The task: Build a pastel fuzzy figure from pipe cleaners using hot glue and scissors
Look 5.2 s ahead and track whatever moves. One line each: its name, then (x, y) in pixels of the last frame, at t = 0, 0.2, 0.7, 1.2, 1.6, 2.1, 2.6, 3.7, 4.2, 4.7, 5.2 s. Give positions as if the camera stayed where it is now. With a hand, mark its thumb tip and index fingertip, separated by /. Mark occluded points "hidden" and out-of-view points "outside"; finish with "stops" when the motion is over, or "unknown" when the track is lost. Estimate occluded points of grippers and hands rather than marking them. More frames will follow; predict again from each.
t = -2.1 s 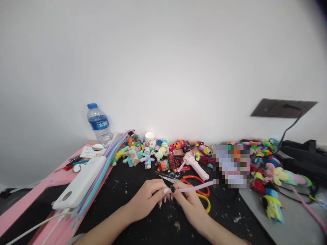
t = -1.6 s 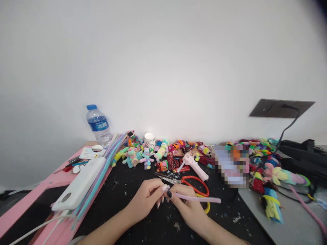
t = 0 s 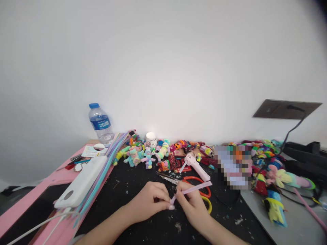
lilac pipe cleaner: (186, 191) (184, 198) (182, 195) (178, 197) (183, 195) (177, 190) (178, 194) (176, 196) (175, 190) (171, 196) (175, 198)
left hand: (175, 207)/(174, 210) (174, 218)/(169, 215) (174, 213)/(169, 210) (175, 221)/(170, 215) (171, 195)/(164, 198) (169, 195)/(166, 184) (169, 190)/(166, 189) (164, 185)/(166, 193) (167, 184)/(170, 182) (166, 181)/(163, 191) (173, 205)/(163, 208)
right hand: (175, 188)/(180, 201) (170, 197)/(174, 210) (171, 194)/(173, 207) (167, 199)/(170, 210) (175, 190)/(179, 203) (177, 188)/(181, 200) (174, 190)/(178, 203) (174, 191)/(177, 204) (175, 189)/(174, 201) (170, 196)/(171, 207) (175, 188)/(179, 203)

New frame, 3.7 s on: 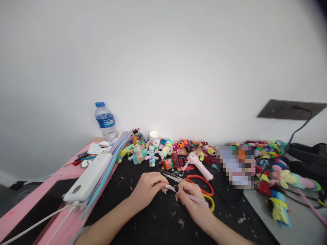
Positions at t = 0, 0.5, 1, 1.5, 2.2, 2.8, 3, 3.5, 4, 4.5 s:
lilac pipe cleaner: (180, 193) (179, 187) (175, 193) (179, 195) (179, 187) (178, 189) (178, 189) (177, 191) (174, 199) (175, 189)
left hand: (167, 182)/(170, 190) (171, 181)/(173, 180) (170, 179)/(167, 187) (177, 201)/(166, 205) (173, 190)/(171, 192) (172, 193)/(172, 195) (172, 191)/(172, 198) (172, 194)/(174, 199) (178, 209)/(171, 209) (174, 192)/(166, 197)
right hand: (178, 188)/(181, 201) (178, 186)/(178, 198) (174, 192)/(175, 203) (178, 185)/(183, 200) (181, 181)/(182, 194) (178, 184)/(180, 198) (178, 183)/(180, 197) (181, 182)/(187, 195) (176, 190)/(176, 203) (179, 186)/(181, 196)

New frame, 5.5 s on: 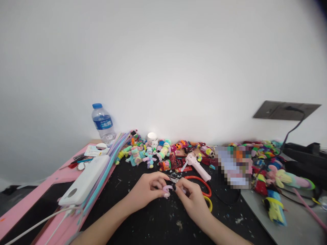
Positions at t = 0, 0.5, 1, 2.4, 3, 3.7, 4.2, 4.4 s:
lilac pipe cleaner: (167, 190) (167, 190) (168, 188) (167, 185) (170, 191) (173, 191) (173, 195) (173, 195)
left hand: (168, 196)/(170, 182) (169, 186)/(168, 182) (168, 189)/(173, 186) (170, 184)/(169, 187) (172, 188)/(165, 196) (174, 200)/(170, 196) (170, 197)/(168, 205) (169, 197)/(168, 206)
right hand: (176, 187)/(178, 196) (176, 189)/(179, 199) (176, 185)/(180, 194) (172, 194)/(169, 200) (178, 188)/(182, 200) (181, 183)/(184, 196) (178, 187)/(182, 198) (178, 186)/(182, 198)

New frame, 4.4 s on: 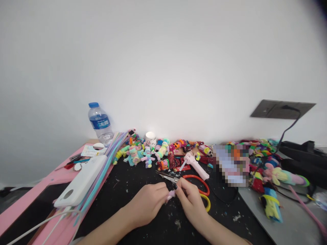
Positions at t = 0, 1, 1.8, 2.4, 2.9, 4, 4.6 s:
lilac pipe cleaner: (171, 195) (168, 204) (169, 198) (170, 189) (168, 189) (169, 188) (168, 195)
left hand: (168, 196)/(166, 205) (171, 207)/(164, 210) (171, 196)/(169, 198) (170, 187)/(166, 189) (168, 186)/(167, 191) (164, 187)/(165, 194) (166, 192)/(164, 203)
right hand: (176, 185)/(181, 197) (171, 197)/(173, 205) (174, 190)/(179, 201) (172, 193)/(168, 182) (171, 191)/(167, 190) (172, 187)/(174, 196) (172, 190)/(172, 201)

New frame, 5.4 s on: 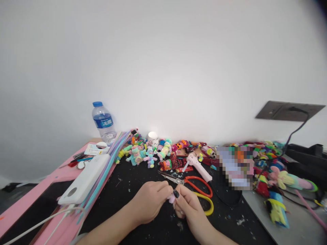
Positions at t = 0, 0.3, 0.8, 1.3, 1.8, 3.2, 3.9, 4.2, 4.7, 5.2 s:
lilac pipe cleaner: (172, 198) (171, 198) (171, 195) (172, 195) (172, 195) (172, 191) (169, 191) (168, 189) (170, 188) (174, 184)
pastel pink and blue fuzzy figure: (150, 158) (150, 158) (150, 158) (150, 158) (150, 158) (150, 158) (150, 158) (151, 158) (154, 158) (162, 164)
left hand: (169, 194)/(168, 201) (169, 194)/(168, 202) (170, 192)/(170, 200) (171, 193)/(171, 199) (175, 201)/(172, 202) (174, 187)/(172, 200) (152, 164)/(146, 161) (152, 163)/(148, 154) (152, 162)/(145, 156) (160, 171)/(161, 162)
right hand: (176, 194)/(178, 205) (175, 193)/(178, 203) (176, 190)/(178, 202) (176, 191)/(178, 203) (176, 191)/(179, 204) (177, 193)/(177, 205) (175, 192)/(171, 194) (174, 193)/(167, 189) (174, 193)/(169, 190) (178, 186)/(177, 188)

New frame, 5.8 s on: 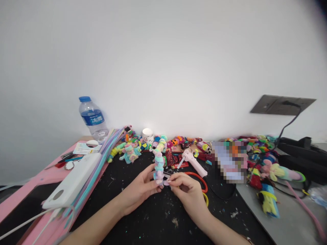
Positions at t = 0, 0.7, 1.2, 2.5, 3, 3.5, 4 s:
lilac pipe cleaner: (167, 182) (166, 183) (167, 179) (164, 191) (165, 187) (165, 187) (165, 179)
pastel pink and blue fuzzy figure: (159, 169) (160, 171) (157, 164) (144, 159) stops
left hand: (162, 181)/(163, 166) (165, 185)/(164, 170) (159, 174)/(157, 164) (165, 186)/(162, 195) (162, 181)/(159, 191) (165, 186)/(159, 191) (158, 173)/(154, 181)
right hand: (171, 185)/(170, 189) (171, 185)/(169, 186) (171, 183)/(169, 180) (167, 187)/(166, 185) (172, 181)/(172, 183) (166, 189)/(170, 186) (173, 178)/(173, 179)

